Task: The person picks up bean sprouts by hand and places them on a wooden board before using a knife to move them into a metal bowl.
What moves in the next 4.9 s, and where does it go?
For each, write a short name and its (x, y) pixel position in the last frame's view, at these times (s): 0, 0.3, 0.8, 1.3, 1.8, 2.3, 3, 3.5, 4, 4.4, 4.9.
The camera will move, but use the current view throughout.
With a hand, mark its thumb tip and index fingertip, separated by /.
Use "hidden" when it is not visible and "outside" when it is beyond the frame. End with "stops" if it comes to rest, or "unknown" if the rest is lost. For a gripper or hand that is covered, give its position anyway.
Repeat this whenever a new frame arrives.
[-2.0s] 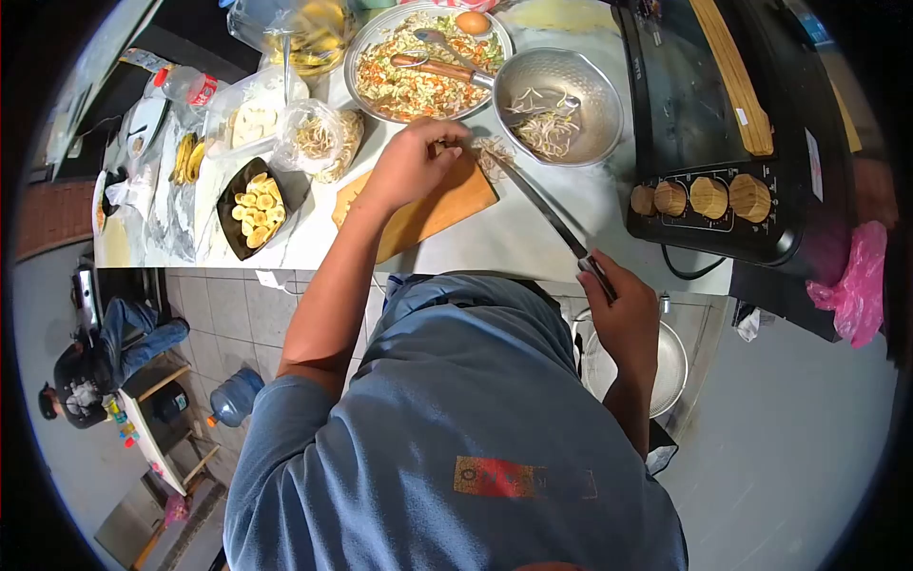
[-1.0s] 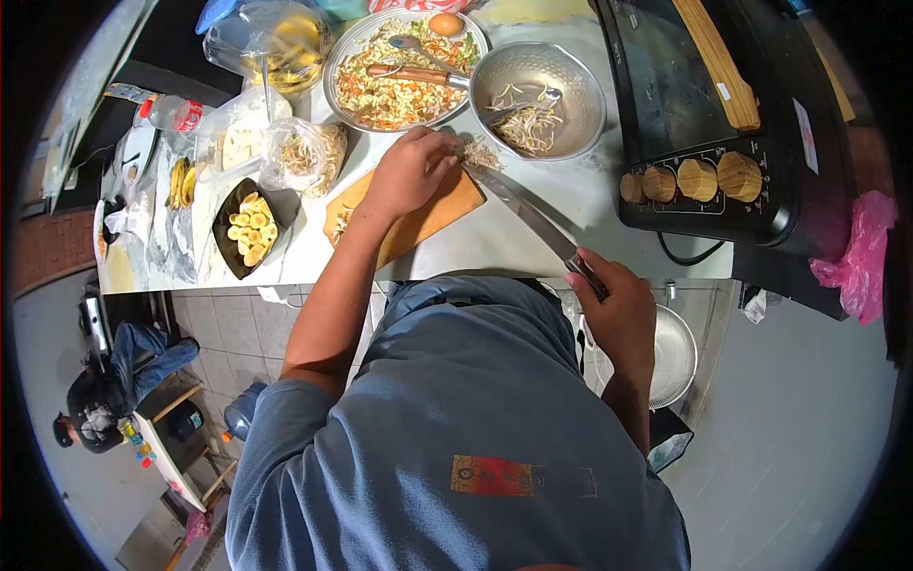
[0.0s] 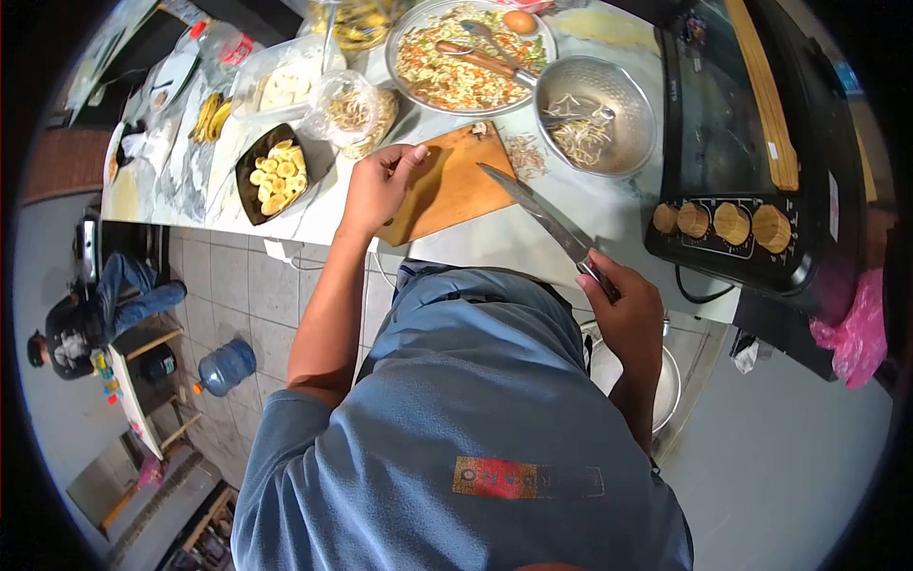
long kitchen knife: (556, 227) (532, 218) (500, 234) (492, 263) (518, 237) (520, 212) (495, 212) (520, 217) (534, 221) (528, 217) (501, 224)
bean sprout: hidden hidden hidden hidden hidden (378, 188) (378, 187) (408, 169) (450, 167) (441, 165) (439, 164)
left hand: (424, 154)/(421, 162) (328, 194)/(329, 195) (329, 227)/(325, 225) (351, 192)/(352, 192) (369, 190)/(370, 182) (373, 199)/(372, 187) (367, 197)/(365, 188) (407, 173)/(415, 162) (445, 170)/(443, 160) (442, 170)/(439, 160) (436, 166)/(432, 158)
right hand: (581, 278)/(591, 254) (565, 269)/(575, 241) (534, 287)/(546, 256) (518, 327)/(537, 298) (557, 297)/(567, 263) (567, 260)/(571, 229) (535, 263)/(545, 231) (551, 273)/(564, 245) (560, 275)/(571, 257) (551, 268)/(560, 251) (528, 271)/(533, 255)

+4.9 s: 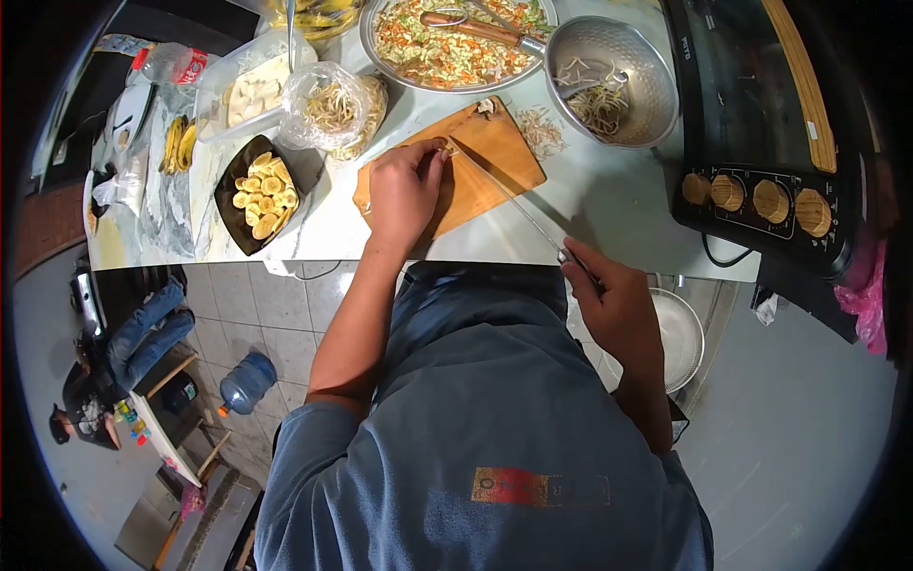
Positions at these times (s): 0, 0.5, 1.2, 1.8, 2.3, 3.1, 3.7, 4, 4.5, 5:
long kitchen knife: (529, 216) (527, 217) (592, 216) (604, 241) (543, 207) (522, 211) (525, 210) (530, 207) (547, 205) (569, 204)
bean sprout: (445, 153) (445, 150) (454, 137) (587, 78) hidden hidden hidden hidden hidden hidden
bean sprout: hidden hidden hidden hidden hidden (397, 198) (403, 196) (403, 189) (425, 160) (453, 152)
left hand: (443, 156)/(436, 146) (444, 154)/(432, 147) (452, 137)/(445, 133) (577, 71)/(577, 62) (399, 136)/(393, 141) (365, 178)/(359, 173) (401, 202)/(393, 191) (396, 196)/(390, 187) (417, 170)/(425, 150) (448, 156)/(449, 145)
right hand: (567, 268)/(568, 246) (563, 267)/(566, 247) (616, 259)/(618, 241) (623, 300)/(629, 278) (580, 256)/(582, 234) (562, 255)/(563, 228) (563, 259)/(566, 230) (566, 259)/(569, 229) (580, 258)/(584, 232) (597, 265)/(601, 238)

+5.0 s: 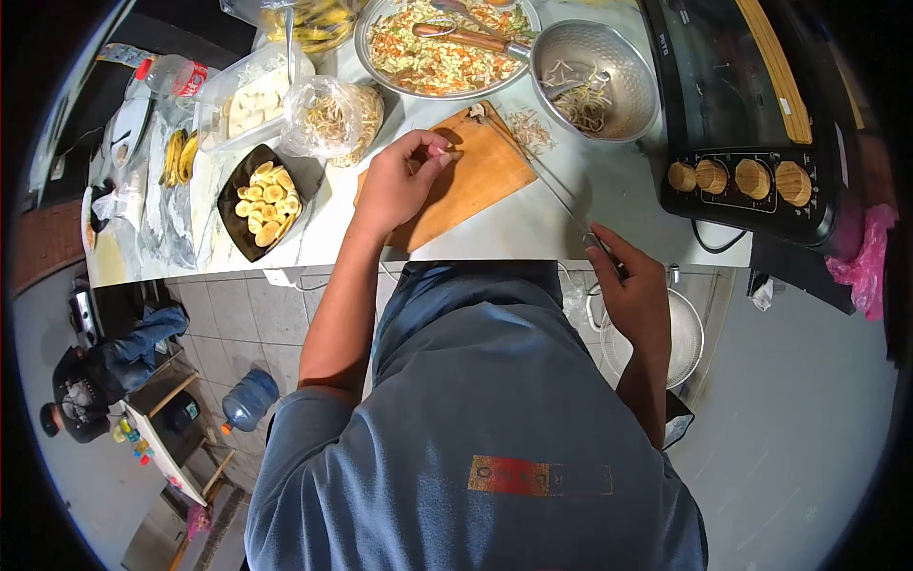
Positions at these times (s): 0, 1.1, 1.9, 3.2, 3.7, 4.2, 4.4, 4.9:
long kitchen knife: (561, 197) (526, 204) (524, 201) (600, 218) (547, 202) (519, 203) stops
left hand: (444, 158)/(445, 148) (444, 158)/(438, 152) (441, 156)/(439, 153) (504, 78)/(505, 67) (368, 175)/(370, 169) (373, 212)/(368, 203) (376, 212)/(366, 201) (368, 192)/(362, 193)
right hand: (591, 253)/(593, 228) (562, 247)/(564, 231) (562, 245)/(565, 225) (631, 266)/(632, 248) (592, 246)/(593, 224) (570, 243)/(565, 220) stops

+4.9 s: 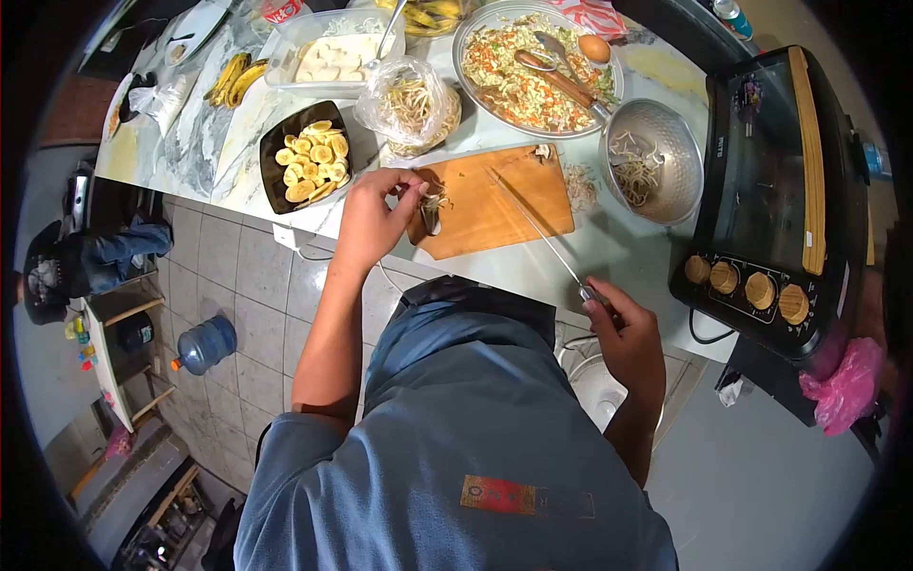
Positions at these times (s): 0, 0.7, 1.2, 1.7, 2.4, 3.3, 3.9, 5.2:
long kitchen knife: (555, 251) (571, 260) (556, 248) (528, 243) (515, 252) (520, 267) (514, 262) (519, 280)
bean sprout: (431, 197) (461, 181) (426, 185) (420, 193) (411, 184) (415, 188) (422, 182) (432, 177)
left hand: (422, 190)/(415, 188) (455, 173)/(448, 173) (422, 177)/(414, 180) (416, 186)/(410, 191) (407, 182)/(402, 184) (411, 184)/(408, 186) (419, 176)/(416, 179) (428, 171)/(424, 170)
right hand: (587, 305)/(590, 282) (596, 313)/(600, 294) (585, 301)/(586, 284) (560, 291)/(561, 277) (546, 299)/(549, 282) (549, 315)/(554, 305) (544, 308)/(547, 298) (547, 333)/(549, 318)

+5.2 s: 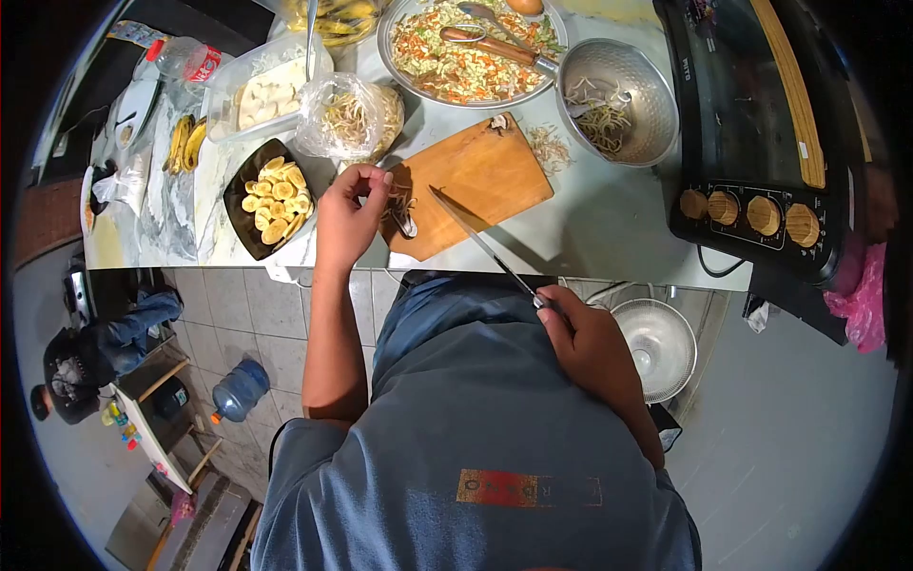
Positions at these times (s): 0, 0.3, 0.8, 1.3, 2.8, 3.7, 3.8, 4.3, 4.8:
long kitchen knife: (504, 263) (515, 256) (593, 230) (581, 227) (613, 247) (571, 247) (561, 247) (549, 246) (549, 246)
bean sprout: (392, 181) (394, 182) (408, 179) (417, 183) (513, 141) (479, 169) stops
left hand: (386, 177)/(383, 177) (388, 177)/(385, 177) (401, 171)/(399, 173) (410, 175)/(410, 174) (514, 139)/(505, 137) (470, 163)/(467, 148) (468, 167)/(467, 146) (474, 175)/(465, 156) (473, 173)/(462, 156)
right hand: (544, 311)/(544, 294) (551, 307)/(554, 292) (612, 283)/(612, 271) (601, 288)/(610, 266) (634, 307)/(638, 288) (605, 296)/(602, 277) (596, 297)/(592, 278) (585, 296)/(582, 279) (585, 294)/(584, 277)

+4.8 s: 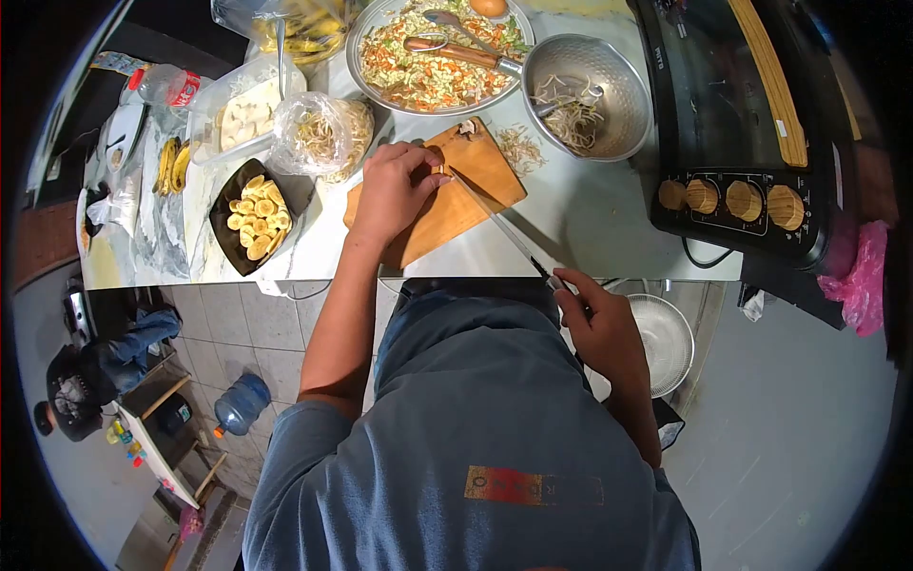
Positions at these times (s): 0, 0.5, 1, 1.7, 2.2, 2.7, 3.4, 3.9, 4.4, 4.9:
long kitchen knife: (521, 247) (518, 246) (576, 234) (563, 247) (519, 235) (516, 238) (523, 236) (530, 238) (528, 256) (516, 244)
bean sprout: (445, 173) (444, 174) (473, 162) hidden hidden hidden hidden hidden hidden hidden
bean sprout: hidden hidden hidden hidden hidden (374, 210) (373, 204) (388, 188) (431, 176) (429, 172)
left hand: (444, 180)/(432, 164) (443, 181)/(432, 167) (468, 161)/(458, 154) (462, 120)/(458, 110) (368, 211)/(371, 184) (373, 203)/(361, 202) (360, 186)/(360, 186) (375, 180)/(375, 183) (425, 167)/(420, 164) (420, 168)/(416, 159)
right hand: (560, 293)/(559, 276) (554, 297)/(556, 273) (599, 290)/(601, 270) (584, 296)/(587, 276) (554, 278)/(555, 255) (552, 282)/(554, 260) (558, 280)/(560, 258) (563, 283)/(566, 260) (569, 298)/(568, 279) (561, 283)/(558, 266)

